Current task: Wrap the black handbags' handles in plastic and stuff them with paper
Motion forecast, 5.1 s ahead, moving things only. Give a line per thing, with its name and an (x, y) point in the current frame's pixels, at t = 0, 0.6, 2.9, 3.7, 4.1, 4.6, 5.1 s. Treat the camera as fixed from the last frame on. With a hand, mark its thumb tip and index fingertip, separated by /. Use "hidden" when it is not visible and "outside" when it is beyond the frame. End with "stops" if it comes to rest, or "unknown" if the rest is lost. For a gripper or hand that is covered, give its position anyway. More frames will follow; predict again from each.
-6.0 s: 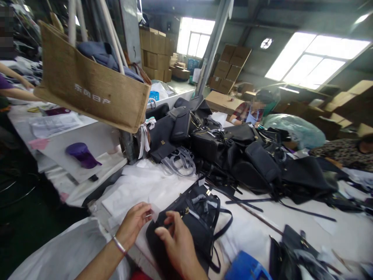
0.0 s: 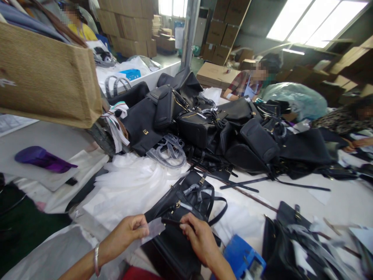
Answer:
black handbag with gold zipper: (178, 224) (178, 218) (168, 209) (166, 208) (165, 208) (167, 208) (175, 201)
clear plastic sleeve: hidden hidden hidden (176, 171) (165, 170) (174, 178) (172, 188)
left hand: (156, 230)/(151, 234) (163, 232)/(163, 237) (164, 194)/(166, 192) (183, 175)/(182, 174) (165, 175)/(171, 168) (171, 188)/(180, 178) (180, 194)/(180, 200)
right hand: (192, 225)/(190, 228) (180, 232)/(174, 227) (195, 224)/(196, 226) unknown

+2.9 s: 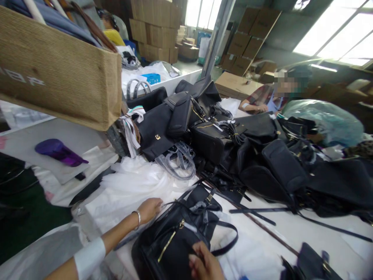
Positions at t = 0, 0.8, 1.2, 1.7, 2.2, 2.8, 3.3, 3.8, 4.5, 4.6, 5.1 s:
black handbag with gold zipper: (174, 243) (174, 242) (174, 241) (174, 243) (178, 245) (180, 254) (179, 249) stops
clear plastic sleeve: hidden (184, 183) (172, 181) (181, 193) (178, 207) (178, 234) (181, 229) (183, 233) (180, 228) (181, 229) (182, 231)
left hand: (167, 207)/(170, 205) (190, 189)/(189, 187) (172, 186)/(178, 180) (176, 204)/(187, 194) (186, 217)/(186, 224) (186, 242)/(185, 239) (187, 237)/(189, 237) (192, 234)/(187, 242) (188, 232)/(185, 238) (188, 232)/(184, 238) (189, 233)/(184, 241)

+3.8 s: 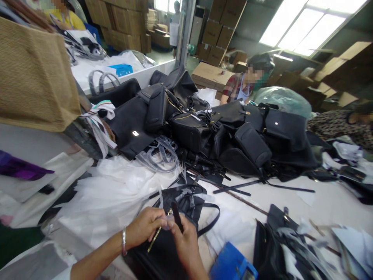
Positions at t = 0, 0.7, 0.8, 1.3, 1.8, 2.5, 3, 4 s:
black handbag with gold zipper: (165, 237) (165, 236) (166, 236) (165, 236) (168, 234) (170, 226) (174, 222) (165, 226)
clear plastic sleeve: (167, 222) (164, 218) (165, 219) (166, 221) (166, 222) (154, 232) (162, 228) (116, 236)
left hand: (175, 221)/(172, 229) (172, 219)/(170, 226) (172, 219)/(169, 226) (173, 220)/(169, 229) (175, 218)/(167, 231) (161, 226)/(156, 238) (170, 224)/(159, 239) (132, 223)/(125, 232)
right hand: (179, 221)/(175, 222) (190, 222)/(187, 231) (192, 225)/(190, 232) (187, 228)/(184, 229) (172, 230)/(175, 211) (178, 238)/(177, 242) (170, 237)/(168, 219) (160, 229)/(154, 228)

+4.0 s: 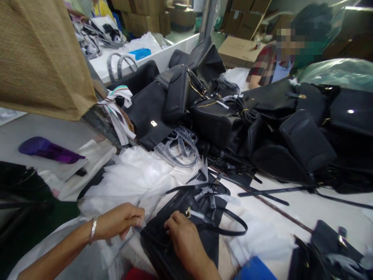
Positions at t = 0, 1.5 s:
black handbag with gold zipper: (184, 229) (182, 239)
clear plastic sleeve: (133, 233) (165, 212)
left hand: (149, 222)/(142, 230) (172, 205)/(173, 209)
right hand: (177, 232)/(171, 230) (187, 213)/(184, 216)

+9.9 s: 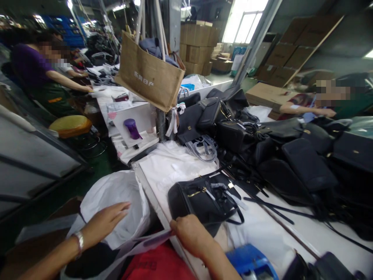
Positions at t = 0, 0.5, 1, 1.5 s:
clear plastic sleeve: (140, 246) (158, 234) (160, 230) (166, 233)
left hand: (144, 213)/(149, 206) (171, 228)/(170, 241) (171, 223)/(170, 237) (176, 226)/(174, 235)
right hand: (183, 227)/(182, 231) (178, 236)/(179, 216) (190, 228)/(189, 227) (195, 237)/(195, 235)

